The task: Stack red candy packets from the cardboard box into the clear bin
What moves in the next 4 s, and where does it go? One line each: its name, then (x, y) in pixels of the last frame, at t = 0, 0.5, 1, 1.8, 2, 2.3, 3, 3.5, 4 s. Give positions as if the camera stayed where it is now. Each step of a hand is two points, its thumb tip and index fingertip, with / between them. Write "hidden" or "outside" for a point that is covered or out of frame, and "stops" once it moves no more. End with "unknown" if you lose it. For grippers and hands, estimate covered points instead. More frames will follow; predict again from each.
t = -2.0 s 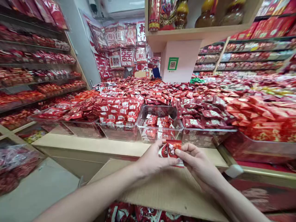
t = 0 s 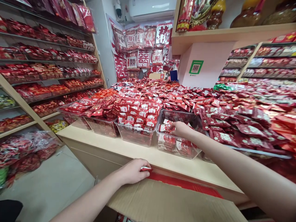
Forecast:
red and white candy packet: (146, 169) (145, 168) (154, 154) (185, 130) (183, 129) (179, 128) (171, 123) (173, 127) (174, 126)
left hand: (149, 173)/(151, 170) (148, 173)/(150, 170) (157, 160)/(157, 147) (182, 133)/(183, 127) (171, 141)/(172, 134) (166, 142)/(167, 135) (167, 126)/(167, 123) (169, 133)/(169, 129) (171, 131)/(169, 128)
right hand: (171, 132)/(170, 129) (174, 132)/(173, 130) (175, 127)/(175, 127) (192, 128)/(192, 124) (194, 134)/(190, 129) (190, 142)/(186, 139) (173, 127)/(175, 125) (177, 127)/(174, 125) unknown

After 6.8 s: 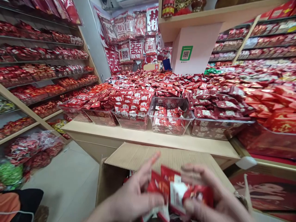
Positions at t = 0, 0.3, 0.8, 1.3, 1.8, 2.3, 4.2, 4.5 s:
red and white candy packet: hidden (192, 142) (189, 146) (190, 138) (182, 140) (173, 112) hidden (170, 114)
bunch of red candy packets: (160, 192) (168, 140) (170, 144) (166, 154) (172, 157) (161, 159) (162, 161) (162, 161)
left hand: (163, 200)/(157, 154) (171, 133)/(171, 124) (182, 143)/(178, 133) (170, 154)/(170, 130) (177, 162)/(182, 144) (166, 160)/(168, 149) (166, 163)/(168, 151) (166, 163)/(167, 151)

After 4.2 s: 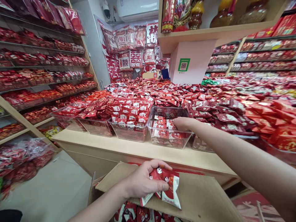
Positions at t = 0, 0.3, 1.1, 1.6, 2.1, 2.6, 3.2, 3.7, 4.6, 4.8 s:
bunch of red candy packets: (164, 184) (164, 185) (154, 161) (157, 151) (156, 146) (150, 147) (152, 152) (157, 159) (157, 162) (158, 163)
red and white candy packet: hidden hidden (162, 163) (165, 147) (171, 141) (170, 143) (163, 149) (170, 112) hidden hidden
left hand: (169, 188)/(170, 171) (169, 188)/(170, 171) (161, 162)/(157, 150) (168, 158)/(161, 134) (165, 148)/(159, 133) (157, 141)/(152, 133) (164, 153)/(158, 139) (164, 162)/(162, 149) (163, 168)/(159, 151) (163, 168)/(161, 151)

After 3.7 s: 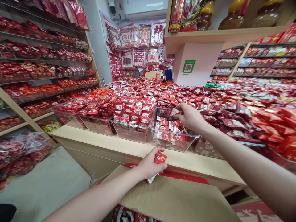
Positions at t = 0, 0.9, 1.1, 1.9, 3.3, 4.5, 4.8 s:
bunch of red candy packets: (159, 162) (159, 164) (160, 165) (155, 156) (151, 161) (154, 164) (154, 163)
red and white candy packet: hidden hidden hidden hidden (175, 116) (172, 125) (172, 125)
left hand: (167, 165)/(164, 152) (165, 171)/(162, 153) (166, 171)/(163, 154) (164, 162)/(158, 152) (160, 154)/(159, 150) (163, 161)/(162, 160) (162, 161)/(161, 161)
right hand: (177, 116)/(175, 111) (174, 119)/(172, 120) (173, 119)/(172, 118) (163, 121)/(161, 122) (177, 114)/(178, 112) (174, 132)/(173, 130) (174, 130)/(173, 130)

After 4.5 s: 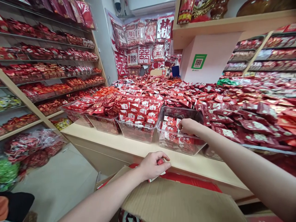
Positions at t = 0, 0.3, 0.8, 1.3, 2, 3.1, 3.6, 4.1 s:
bunch of red candy packets: (160, 166) (160, 165) (158, 166) (157, 160) (165, 149) (162, 151) (173, 112) (169, 117)
left hand: (170, 164)/(168, 162) (170, 164)/(168, 163) (163, 150)/(164, 153) (157, 144)/(158, 143) (163, 149)/(161, 142) (164, 152)/(162, 146) (168, 159)/(167, 162) (167, 170)/(168, 170)
right hand: (182, 133)/(181, 130) (182, 131)/(181, 131) (177, 119)/(175, 120) (163, 157)/(164, 160) (169, 150)/(171, 151) (166, 155)/(165, 152) (179, 114)/(176, 111) (169, 116)/(171, 116)

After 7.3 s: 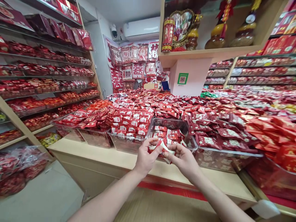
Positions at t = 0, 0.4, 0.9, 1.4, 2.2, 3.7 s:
bunch of red candy packets: (163, 148) (164, 147) (158, 160) (158, 162) (164, 181) (161, 186)
left hand: (161, 147)/(158, 140) (154, 146)/(153, 145) (159, 151)/(160, 159) (160, 158)/(159, 162) (171, 179)/(175, 177) (164, 170)/(166, 173)
right hand: (166, 153)/(168, 151) (172, 152)/(175, 147) (172, 158)/(166, 151) (171, 164)/(166, 163) (166, 164)/(163, 152) (166, 135)/(168, 133)

